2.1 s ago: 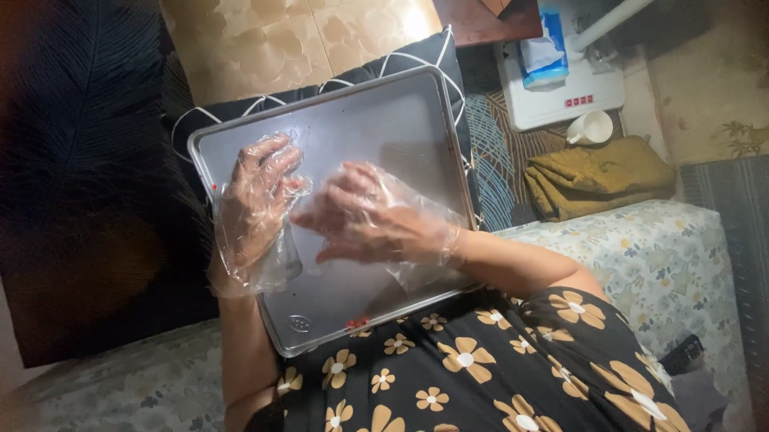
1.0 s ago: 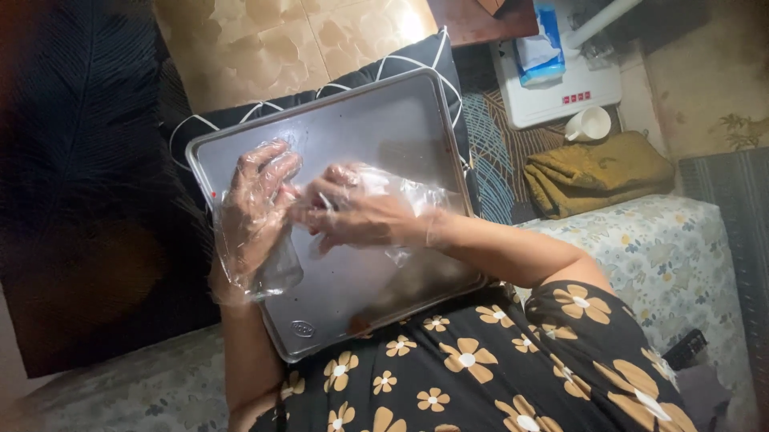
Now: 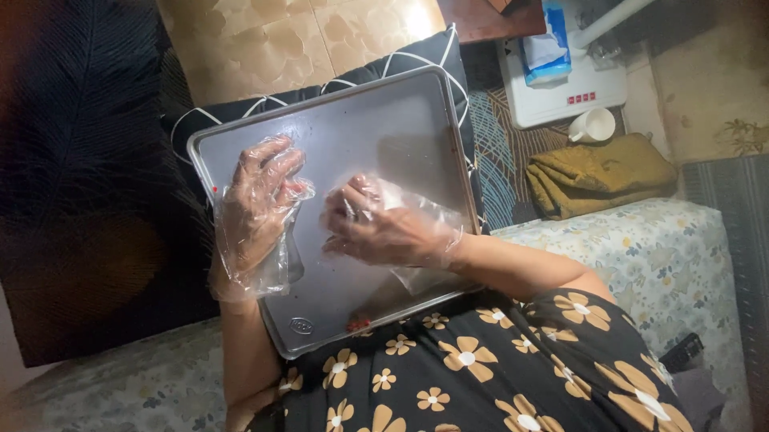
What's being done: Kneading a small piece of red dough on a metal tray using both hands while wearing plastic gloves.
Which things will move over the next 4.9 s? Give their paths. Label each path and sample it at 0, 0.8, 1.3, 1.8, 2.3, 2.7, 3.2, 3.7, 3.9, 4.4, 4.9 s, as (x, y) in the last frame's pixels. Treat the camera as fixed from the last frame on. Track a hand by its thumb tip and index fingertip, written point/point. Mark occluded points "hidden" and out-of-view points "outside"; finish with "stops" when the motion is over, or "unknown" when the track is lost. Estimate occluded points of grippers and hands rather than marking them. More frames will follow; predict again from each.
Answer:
red dough: (351, 212) (348, 201) (344, 218) (341, 222) (338, 227) (336, 199) hidden hidden hidden hidden hidden
right hand: (329, 238)/(328, 226) (310, 245)/(318, 212) (317, 236)/(322, 224) (332, 262)/(310, 225) (320, 242)/(333, 221) (326, 242)/(320, 212) (323, 240)/(335, 238) (337, 243)/(324, 233) (333, 253)/(327, 250) (320, 239)/(319, 208) (309, 247)/(308, 202)

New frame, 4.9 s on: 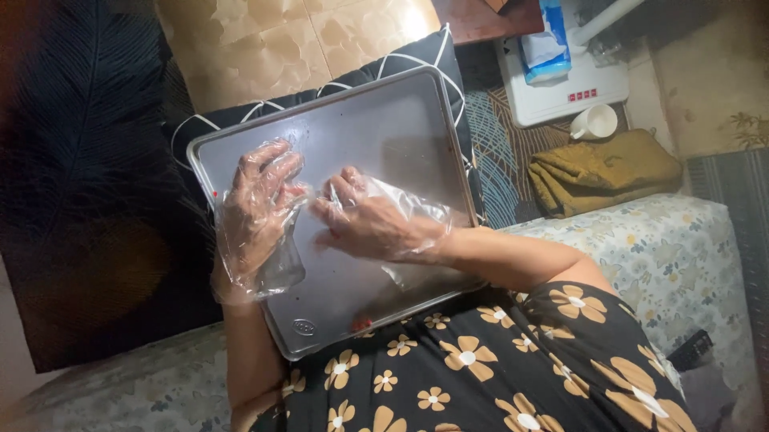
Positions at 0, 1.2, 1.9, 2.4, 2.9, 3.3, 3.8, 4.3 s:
red dough: hidden (331, 210) (351, 195) (361, 233) (348, 205) (340, 208) (344, 217) (337, 201)
left hand: (305, 193)/(300, 162) (300, 187)/(299, 162) (324, 216)/(309, 163) (374, 213)/(370, 196) (342, 193)/(342, 190) (338, 196)/(334, 185) (349, 205)/(334, 187) (339, 219)/(322, 190)
right hand: (308, 249)/(306, 205) (321, 219)/(325, 198) (382, 163)/(372, 132) (371, 205)/(337, 202) (352, 222)/(345, 179) (339, 195)/(332, 154) (345, 216)/(339, 173) (362, 207)/(345, 181)

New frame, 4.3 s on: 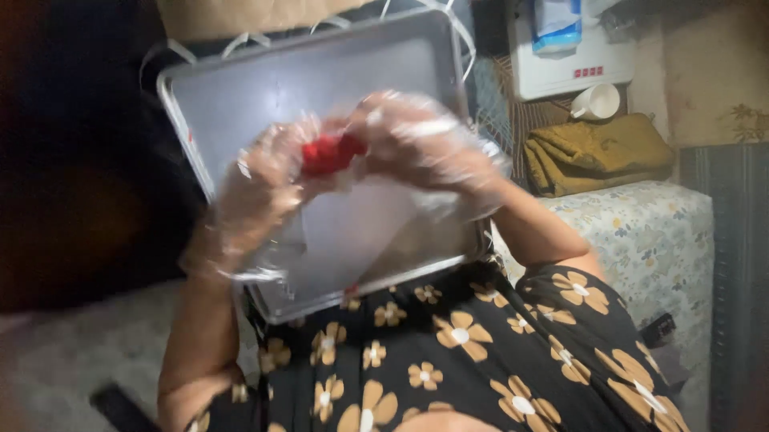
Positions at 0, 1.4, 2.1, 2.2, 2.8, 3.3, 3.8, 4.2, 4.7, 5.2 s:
red dough: (330, 154) (335, 167) (344, 171) (341, 163) (334, 166) (322, 178) (347, 188) (343, 191) (347, 193) (351, 184)
metal tray: (338, 162) (346, 196) (356, 199) stops
left hand: (331, 173)/(314, 139) (192, 314)/(189, 306) (324, 178)/(325, 161) (333, 166)/(326, 154) (341, 181)/(308, 144) (362, 204)/(328, 149) (350, 193)/(337, 183) (347, 194)/(339, 178) (379, 226)/(353, 202) (378, 192)/(377, 178)
right hand: (358, 162)/(341, 131) (497, 208)/(499, 175) (399, 157)/(373, 174) (354, 167)/(369, 166) (363, 216)/(322, 132) (359, 174)/(335, 170) (367, 208)/(350, 171) (369, 189)/(350, 163) (378, 197)/(354, 186) (366, 181)/(342, 180)

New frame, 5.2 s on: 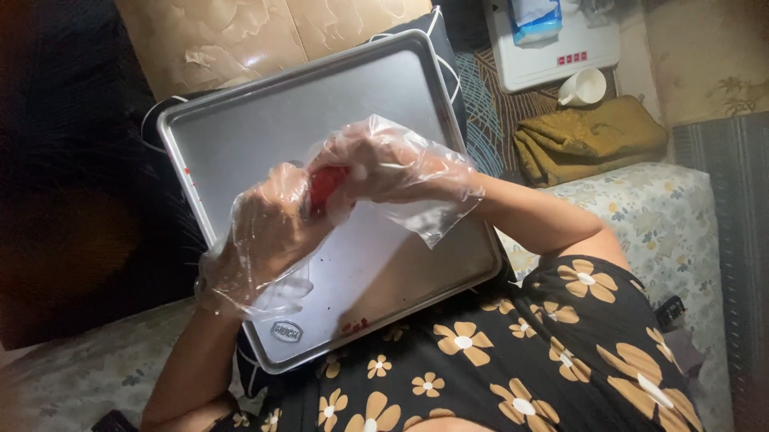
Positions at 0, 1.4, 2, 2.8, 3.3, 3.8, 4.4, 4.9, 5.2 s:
red dough: (326, 188) (317, 199) (322, 200) (323, 197) (320, 206) (324, 201) (331, 197) (320, 201) (337, 193)
left hand: (347, 192)/(341, 177) (322, 216)/(308, 200) (331, 212)/(306, 200) (319, 222)/(310, 198) (337, 222)/(310, 217) (308, 274)/(310, 209) (319, 209)/(312, 193) (327, 212)/(311, 204) (325, 218)/(312, 201)
right hand: (335, 182)/(309, 183) (358, 179)/(337, 166) (365, 189)/(349, 174) (334, 222)/(314, 193) (339, 194)/(315, 181) (477, 221)/(375, 169) (351, 196)/(340, 187) (348, 207)/(325, 174) (344, 204)/(335, 179)

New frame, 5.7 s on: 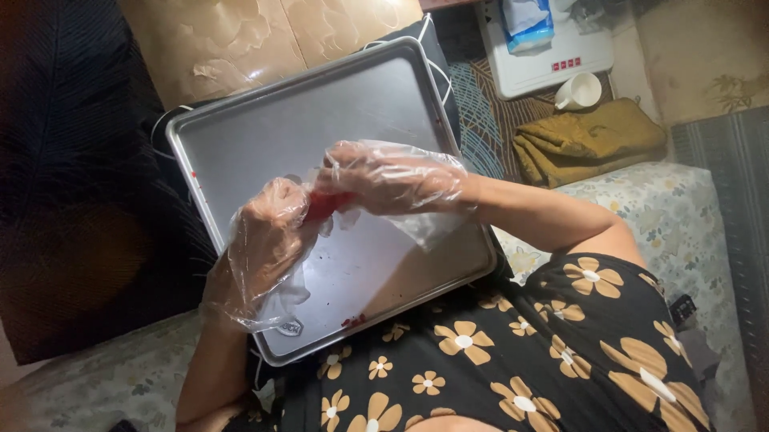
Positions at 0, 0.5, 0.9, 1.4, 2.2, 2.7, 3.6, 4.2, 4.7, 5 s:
red dough: (328, 203) (344, 203) (318, 205) (298, 216) (324, 213) (335, 186) (334, 206) (332, 203) (334, 202) (318, 215)
left hand: (332, 219)/(315, 207) (323, 208)/(312, 194) (330, 196)/(319, 204) (264, 219)/(255, 206) (278, 214)/(270, 206) (329, 207)/(324, 185) (331, 219)/(323, 191) (327, 222)/(323, 191) (323, 213)/(317, 198) (222, 190)/(284, 183)
right hand: (343, 191)/(323, 186) (337, 174)/(351, 173) (323, 203)/(324, 199) (322, 271)/(281, 221) (326, 221)/(317, 204) (449, 211)/(338, 165) (370, 226)/(326, 207) (363, 215)/(349, 205) (340, 191)/(334, 191) (335, 263)/(276, 205)

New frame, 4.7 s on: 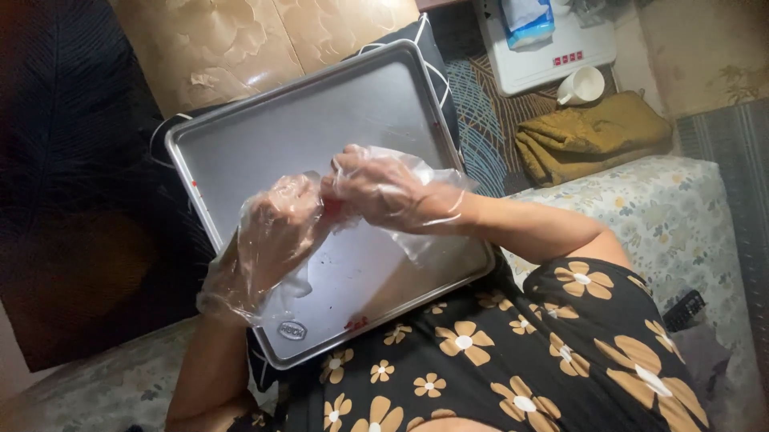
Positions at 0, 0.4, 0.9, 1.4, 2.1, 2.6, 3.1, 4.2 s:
red dough: (333, 206) (316, 221) (332, 234) (327, 225) (320, 209) (336, 207) (351, 204) (323, 208)
left hand: (322, 217)/(316, 202) (220, 198)/(282, 189) (221, 185)/(280, 196) (230, 181)/(275, 177) (296, 196)/(277, 195) (233, 199)/(276, 192) (253, 180)/(249, 183) (293, 182)/(263, 217)
right hand: (339, 195)/(333, 195) (334, 268)/(273, 212) (321, 254)/(303, 237) (345, 248)/(338, 221) (331, 264)/(318, 215) (334, 214)/(315, 228) (330, 219)/(324, 211) (324, 253)/(309, 226)

